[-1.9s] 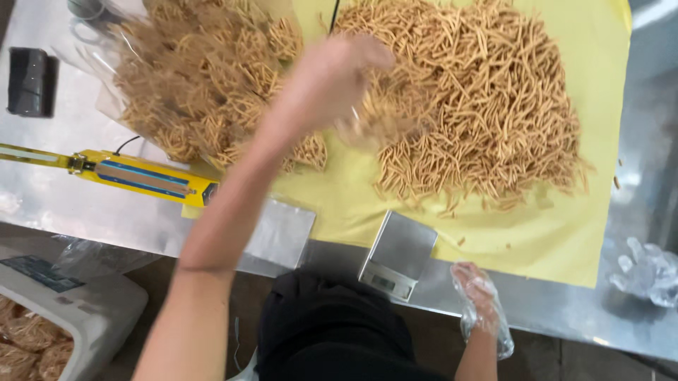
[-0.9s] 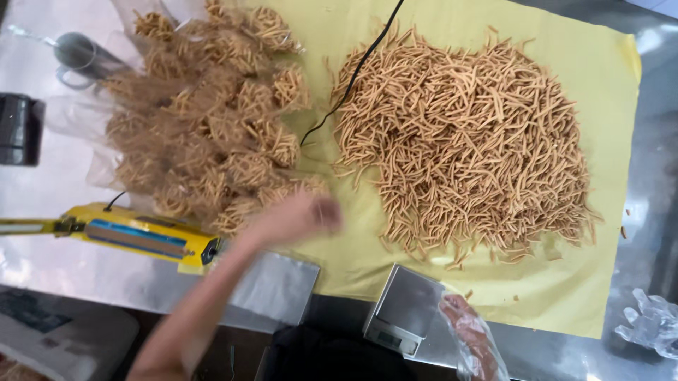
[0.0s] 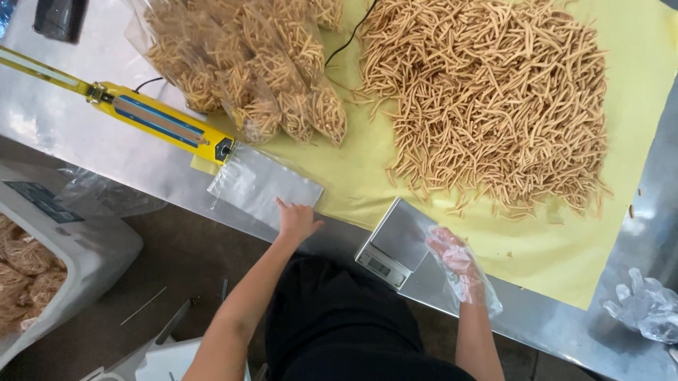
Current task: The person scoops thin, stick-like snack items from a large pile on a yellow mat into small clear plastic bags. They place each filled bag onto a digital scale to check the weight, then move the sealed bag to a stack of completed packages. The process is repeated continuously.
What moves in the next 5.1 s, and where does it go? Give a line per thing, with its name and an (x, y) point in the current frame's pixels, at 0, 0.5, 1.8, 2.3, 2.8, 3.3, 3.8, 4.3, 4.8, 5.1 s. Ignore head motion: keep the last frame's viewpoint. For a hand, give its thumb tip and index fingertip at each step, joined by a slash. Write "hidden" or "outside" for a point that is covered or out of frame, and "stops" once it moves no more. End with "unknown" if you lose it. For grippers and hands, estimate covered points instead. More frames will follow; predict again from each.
small clear plastic bag: (265, 188) (270, 189) (427, 73) (411, 85) (400, 92) (440, 78) (437, 49) (449, 16) (440, 71) (426, 74)
handful of snack sticks: hidden hidden hidden (463, 135) (476, 111) hidden hidden hidden hidden hidden
handful of snack sticks: hidden hidden hidden hidden hidden hidden hidden hidden (452, 118) (498, 107)
left hand: (310, 223)/(301, 217) (290, 211)/(291, 198) (411, 130)/(425, 103) (409, 130)/(427, 104) (426, 132)/(434, 105) (422, 117)/(428, 69) (410, 106)/(418, 48) (411, 94)/(423, 36) (410, 121)/(421, 71) (422, 130)/(432, 76)
right hand: (429, 243)/(430, 231) (451, 236)/(447, 230) (463, 138)/(453, 136) (482, 135)/(470, 133) (509, 113)/(495, 93) (502, 115)/(496, 85) (403, 174)/(376, 172) (427, 112)/(416, 102) (465, 124)/(457, 113) (530, 117)/(519, 96)

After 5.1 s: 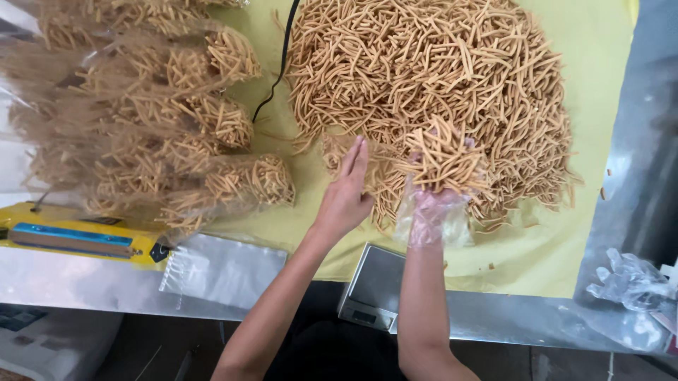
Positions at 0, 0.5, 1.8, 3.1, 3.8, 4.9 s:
small clear plastic bag: (350, 159) (339, 166) (335, 273) (418, 305) (413, 298) (400, 271)
handful of snack sticks: (443, 158) (395, 174) hidden hidden hidden hidden
left hand: (363, 198)/(362, 139) (381, 195)/(361, 141) (344, 286)/(356, 252) (410, 319)/(430, 294) (464, 373)/(464, 345) (399, 304)/(413, 275)
right hand: (479, 171)/(464, 142) (426, 179)/(433, 155) (435, 287)/(443, 274) (494, 314)/(492, 299) outside/(591, 321) (390, 270)/(392, 259)

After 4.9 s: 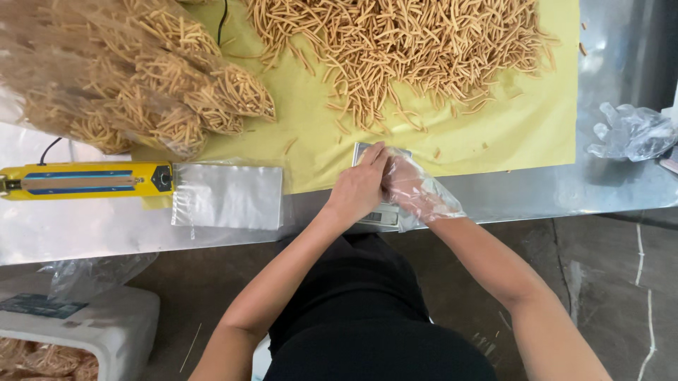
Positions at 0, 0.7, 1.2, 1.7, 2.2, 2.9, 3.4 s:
few snack sticks: hidden hidden hidden hidden hidden (409, 118) (439, 159)
left hand: (377, 184)/(384, 151) (359, 183)/(365, 160) (356, 185)/(358, 164) (382, 174)/(389, 170) (348, 181)/(357, 167) (273, 220)/(273, 203) (302, 203)/(304, 186)
right hand: (378, 180)/(378, 171) (416, 190)/(412, 179) (442, 50)/(440, 41) (468, 126)/(466, 117) (452, 140)/(458, 132) (413, 118)/(412, 115) (435, 164)/(436, 157)

